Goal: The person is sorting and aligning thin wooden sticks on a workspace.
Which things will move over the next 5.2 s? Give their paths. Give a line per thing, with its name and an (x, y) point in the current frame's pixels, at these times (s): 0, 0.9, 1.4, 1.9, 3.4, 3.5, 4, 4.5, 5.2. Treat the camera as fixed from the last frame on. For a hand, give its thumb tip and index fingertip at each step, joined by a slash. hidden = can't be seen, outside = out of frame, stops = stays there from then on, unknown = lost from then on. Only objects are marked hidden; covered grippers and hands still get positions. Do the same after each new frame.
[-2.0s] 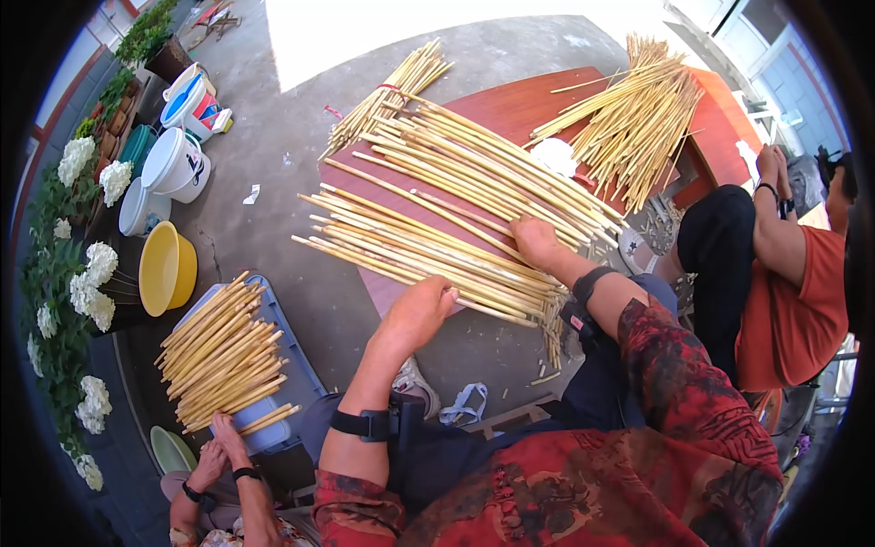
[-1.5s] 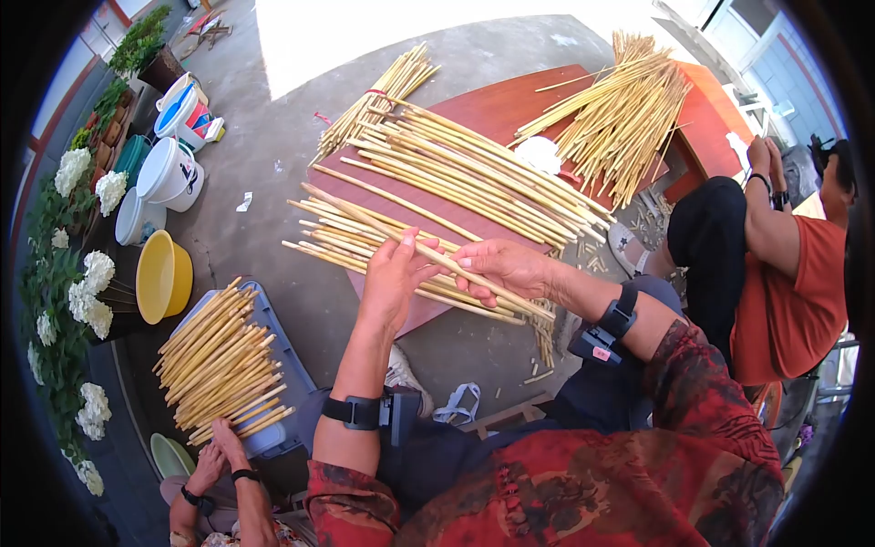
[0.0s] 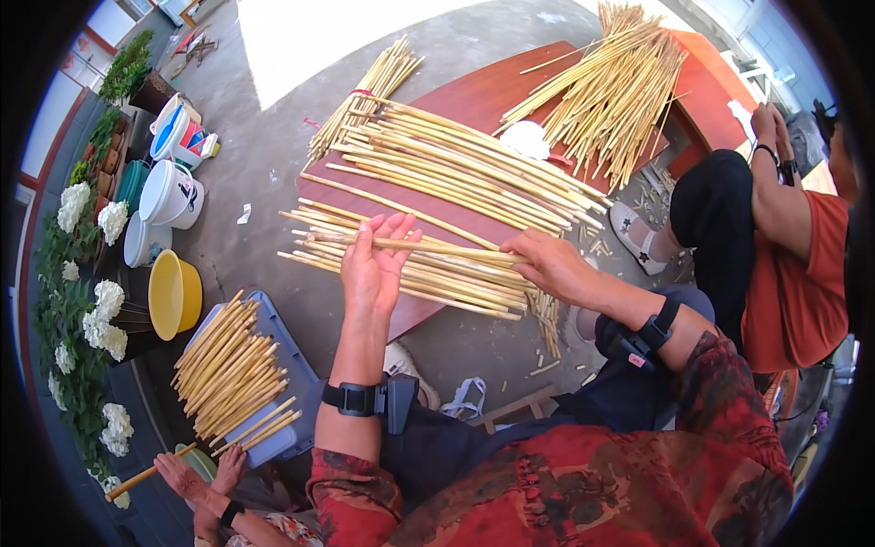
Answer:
shorter wooden stick: (417, 246) (422, 261) (476, 277) (557, 327) (465, 340) stops
long wooden stick: (403, 209) (403, 209) (403, 209) (403, 209) (388, 192) (370, 182) (345, 249) (362, 259) (340, 296)
left hand: (358, 224)/(378, 218) (327, 223)/(342, 215) (445, 278)/(455, 274) (451, 293)/(447, 285) (387, 250)/(390, 241) (386, 242)/(389, 235) (305, 221)/(324, 214) (258, 233)/(278, 223) (288, 251)/(305, 245)
right hand: (515, 267)/(506, 249) (522, 292)/(520, 284) (563, 276)/(557, 269) (581, 310)/(579, 310) (469, 226)/(469, 218) (452, 233)/(456, 224) (477, 294)/(488, 286) (523, 305)/(515, 283) (477, 356)/(470, 355)

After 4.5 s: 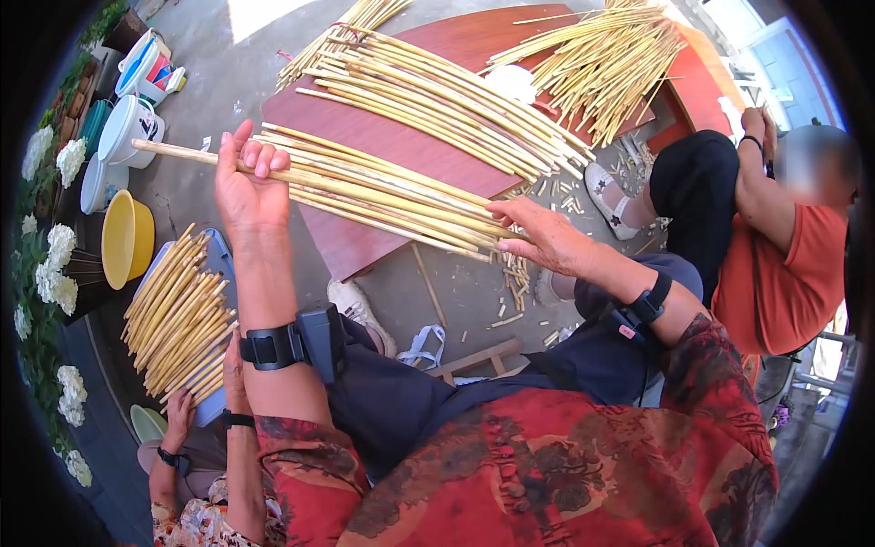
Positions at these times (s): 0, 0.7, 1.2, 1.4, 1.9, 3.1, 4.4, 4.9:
shorter wooden stick: (429, 284) (429, 284) (433, 282) (442, 285) (420, 292) (420, 134) (518, 108) (554, 96)
long wooden stick: (328, 185) (273, 215) (285, 194) (294, 202) (299, 219) (320, 153) (436, 191) (461, 231)
left hand: (222, 132)/(245, 122) (253, 150)/(273, 147) (285, 147)/(303, 149) (293, 146)/(309, 146) (287, 148)/(302, 146) (337, 126)/(346, 96) (363, 121)/(380, 123) (416, 153)/(423, 160)
right hand: (509, 238)/(501, 214) (441, 302)/(432, 300) (442, 299)/(440, 295) (453, 301)/(450, 298) (478, 315)/(470, 313) (536, 167)/(530, 154) (528, 165)/(518, 148) (518, 112)/(496, 117)

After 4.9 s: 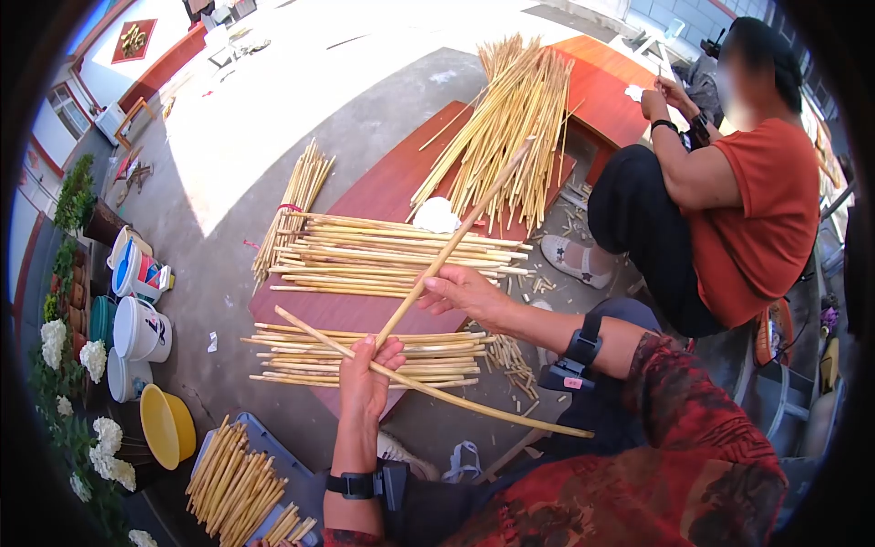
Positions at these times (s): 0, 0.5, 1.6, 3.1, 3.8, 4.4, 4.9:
shorter wooden stick: (455, 239) (370, 285) (330, 381) (307, 366) (302, 378) (308, 367) (308, 356)
long wooden stick: (424, 388) (359, 382) (301, 394) (283, 372) (274, 382) (284, 367) (286, 358)
left hand: (371, 340)/(380, 341) (307, 340)/(322, 326) (228, 371)/(238, 363) (225, 381)/(242, 356) (245, 363)/(256, 356) (285, 348)/(297, 332) (276, 352)/(286, 335)
right hand: (428, 279)/(417, 286) (418, 328)/(421, 324) (435, 386)/(448, 385) (427, 345)/(429, 335) (393, 367)/(384, 357) (416, 365)/(404, 351) (417, 353)/(411, 336)

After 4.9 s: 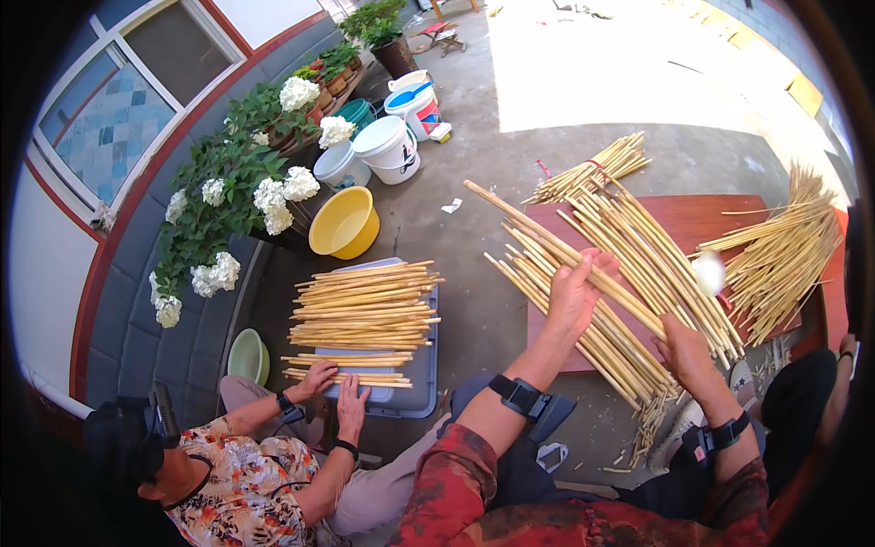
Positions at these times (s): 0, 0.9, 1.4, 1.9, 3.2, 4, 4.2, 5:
shorter wooden stick: (595, 278) (635, 280) (634, 294) (627, 292) (616, 297) (604, 299) (595, 290) (579, 278)
long wooden stick: (577, 264) (619, 263) (618, 278) (611, 276) (604, 278) (600, 285) (593, 280) (564, 263)
left hand: (582, 253)/(594, 250) (643, 283)/(652, 283) (592, 255)/(607, 256) (606, 270)/(618, 270) (561, 258)/(564, 243) (606, 269)/(619, 274) (593, 260)/(606, 267) (608, 271)/(610, 272)
right hand: (658, 344)/(666, 330) (673, 347)/(682, 321) (682, 356)/(690, 333) (670, 352)/(674, 337) (670, 354)/(670, 340) (633, 354)/(640, 344) (624, 354)/(624, 353) (635, 344)/(636, 325)

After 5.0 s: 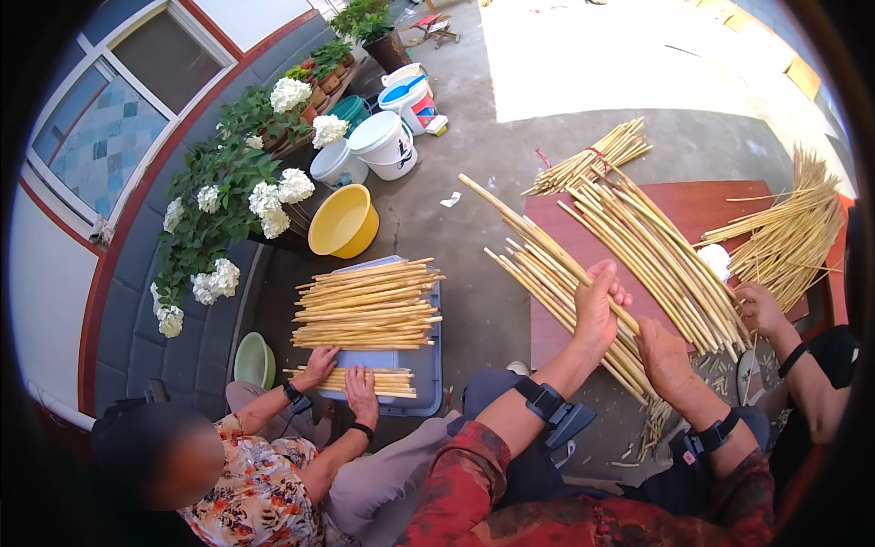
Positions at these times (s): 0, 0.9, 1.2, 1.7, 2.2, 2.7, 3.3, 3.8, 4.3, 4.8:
shorter wooden stick: (581, 276) (586, 285) (593, 268) (626, 301) (635, 309) (636, 316) (609, 308) (609, 296) (601, 306) (602, 293)
long wooden stick: (565, 261) (568, 272) (577, 259) (613, 288) (628, 309) (627, 311) (599, 305) (600, 288) (591, 300) (596, 292)
left hand: (611, 268)/(612, 270) (603, 264)/(610, 265) (610, 258)/(617, 259) (581, 252)/(595, 249) (579, 245)/(588, 245) (611, 270)/(620, 270) (602, 277)/(609, 277) (629, 302)/(629, 307) (610, 312)/(616, 320) (611, 347)/(610, 342)
right hand: (639, 343)/(641, 324) (649, 355)/(652, 338) (650, 344)/(655, 327) (669, 352)/(677, 341) (693, 340)/(675, 347) (662, 351)/(657, 367) (653, 360)/(651, 369) (660, 357)/(662, 360) (652, 364)/(653, 364) (649, 352)/(653, 349)

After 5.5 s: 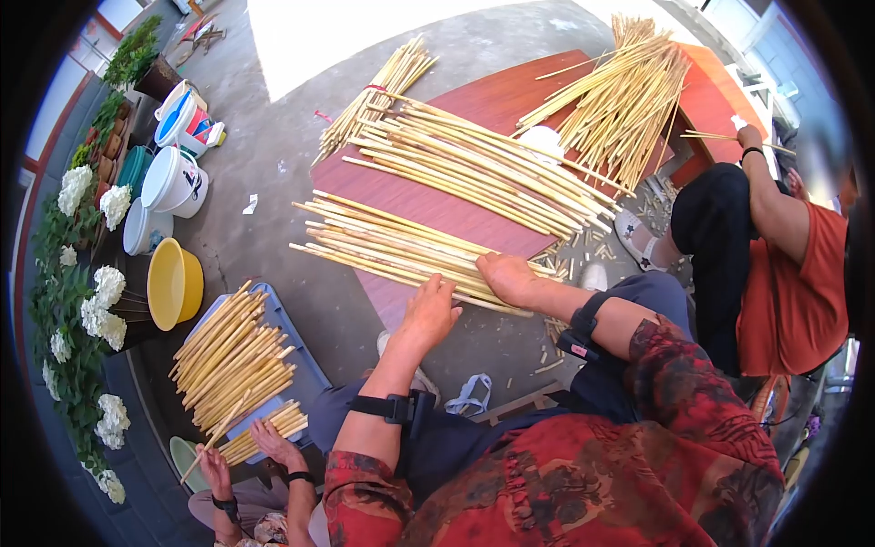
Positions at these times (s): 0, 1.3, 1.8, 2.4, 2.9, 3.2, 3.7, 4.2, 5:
pale wooden stick: hidden (445, 193) (441, 189) (437, 204) (396, 191) (383, 203) (404, 218) (438, 171) (402, 229)
left hand: (456, 312)/(449, 286) (462, 306)/(456, 283) (466, 303)/(460, 283) (468, 294)/(463, 277) (447, 209)/(451, 197) (399, 188)/(416, 187) (322, 187)/(346, 168) (477, 199)/(488, 186) (300, 208)/(307, 186)
right hand: (488, 277)/(484, 268) (498, 247)/(495, 241) (505, 229)/(501, 219) (509, 233)/(508, 226) (481, 241)/(487, 235) (473, 254)/(482, 252) (526, 260)/(519, 277) (519, 239)/(511, 256) (535, 271)/(533, 271)

